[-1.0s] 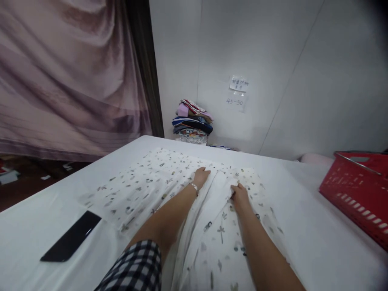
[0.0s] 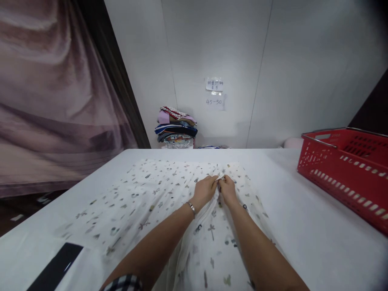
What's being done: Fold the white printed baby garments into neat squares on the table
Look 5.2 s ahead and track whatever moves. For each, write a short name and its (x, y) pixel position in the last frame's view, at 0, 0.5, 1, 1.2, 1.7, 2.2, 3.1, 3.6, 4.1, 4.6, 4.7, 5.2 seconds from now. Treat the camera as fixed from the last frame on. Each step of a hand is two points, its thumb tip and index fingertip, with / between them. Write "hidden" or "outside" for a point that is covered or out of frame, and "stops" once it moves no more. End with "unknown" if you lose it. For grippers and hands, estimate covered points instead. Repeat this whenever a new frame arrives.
white printed baby cloth: (173, 202) (172, 203) (177, 202) (178, 199) (176, 216) (174, 216) (211, 202) (218, 198) (212, 196) (217, 208) (217, 207) (218, 205)
left hand: (216, 181)/(218, 177) (217, 182)/(218, 181) (206, 194)/(210, 187) (195, 208)/(199, 204) (170, 266)/(177, 261) outside/(200, 260) outside outside outside (224, 168)/(225, 170) (220, 166)/(221, 167) (217, 164)/(218, 165)
right hand: (219, 180)/(219, 181) (220, 177)/(218, 177) (223, 175)/(222, 175) (223, 170)/(221, 167) (220, 166)/(220, 160) (240, 150)/(239, 145) (311, 128)/(313, 123) (332, 133)/(332, 127) (301, 156)/(294, 147) (280, 172)/(275, 166) (270, 169)/(264, 165) (259, 167)/(258, 167)

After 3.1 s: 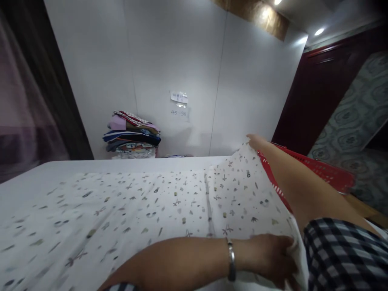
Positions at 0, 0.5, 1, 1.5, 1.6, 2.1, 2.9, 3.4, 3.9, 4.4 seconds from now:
white printed baby cloth: (170, 210) (179, 206) (173, 206) (178, 218) (179, 217) (180, 215) (178, 218) (177, 218) (177, 212) (167, 204)
left hand: (293, 272)/(300, 268) (312, 252)/(320, 250) (286, 248)/(290, 246) (186, 176)/(187, 178) (183, 175)/(184, 176) (180, 173)/(181, 174) (178, 178)/(176, 174) (170, 180)/(164, 177) (153, 185)/(149, 182) (26, 238)/(9, 239)
right hand: (245, 141)/(246, 138) (257, 144)/(257, 141) (243, 161)/(238, 154) (232, 175)/(228, 171) (224, 174)/(220, 170) (217, 173)/(216, 173) (217, 173)/(217, 172) (209, 184)/(209, 178) unknown

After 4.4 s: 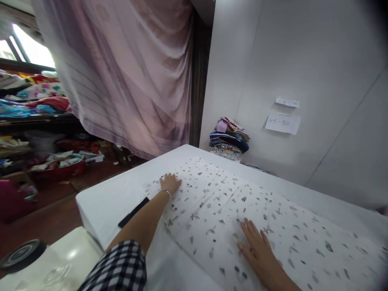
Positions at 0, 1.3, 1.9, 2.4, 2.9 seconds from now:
white printed baby cloth: (261, 218) (242, 211) (244, 218) (255, 237) (250, 215)
right hand: (241, 243)/(241, 222) outside/(334, 274) unknown

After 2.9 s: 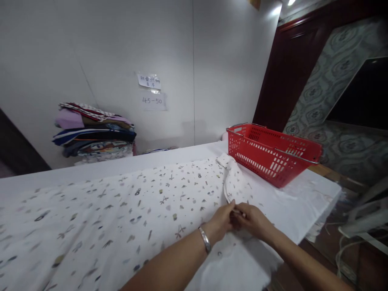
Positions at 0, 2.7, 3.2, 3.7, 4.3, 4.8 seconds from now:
white printed baby cloth: (130, 218) (99, 238) (54, 269) (39, 285) (36, 282) outside
left hand: (235, 201)/(241, 210) outside outside outside outside outside
right hand: (237, 215)/(232, 215) (102, 147)/(102, 146) (40, 174)/(43, 177) (1, 226)/(1, 222) outside/(5, 233) unknown

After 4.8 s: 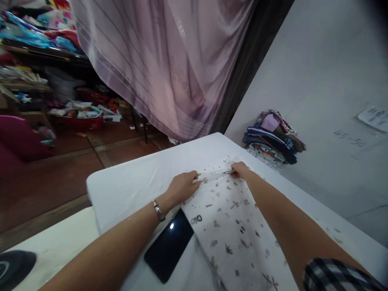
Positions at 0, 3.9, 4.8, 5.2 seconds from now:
white printed baby cloth: (239, 226) outside outside outside
left hand: (199, 182)/(197, 181) (359, 171)/(344, 161) (267, 274)/(251, 246) (274, 286)/(257, 266)

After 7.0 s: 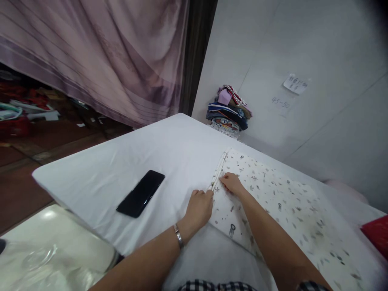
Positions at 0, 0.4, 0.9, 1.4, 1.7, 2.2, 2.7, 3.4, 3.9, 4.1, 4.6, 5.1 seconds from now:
left hand: (212, 198)/(213, 199) (208, 196)/(210, 196) (212, 201)/(208, 204) (216, 202)/(211, 202) (212, 197)/(209, 197) (208, 198)/(207, 202) (213, 203)/(209, 205) (210, 196)/(207, 197) (207, 197)/(205, 199) (206, 196)/(206, 198) (203, 195)/(204, 197) (213, 211)/(205, 208)

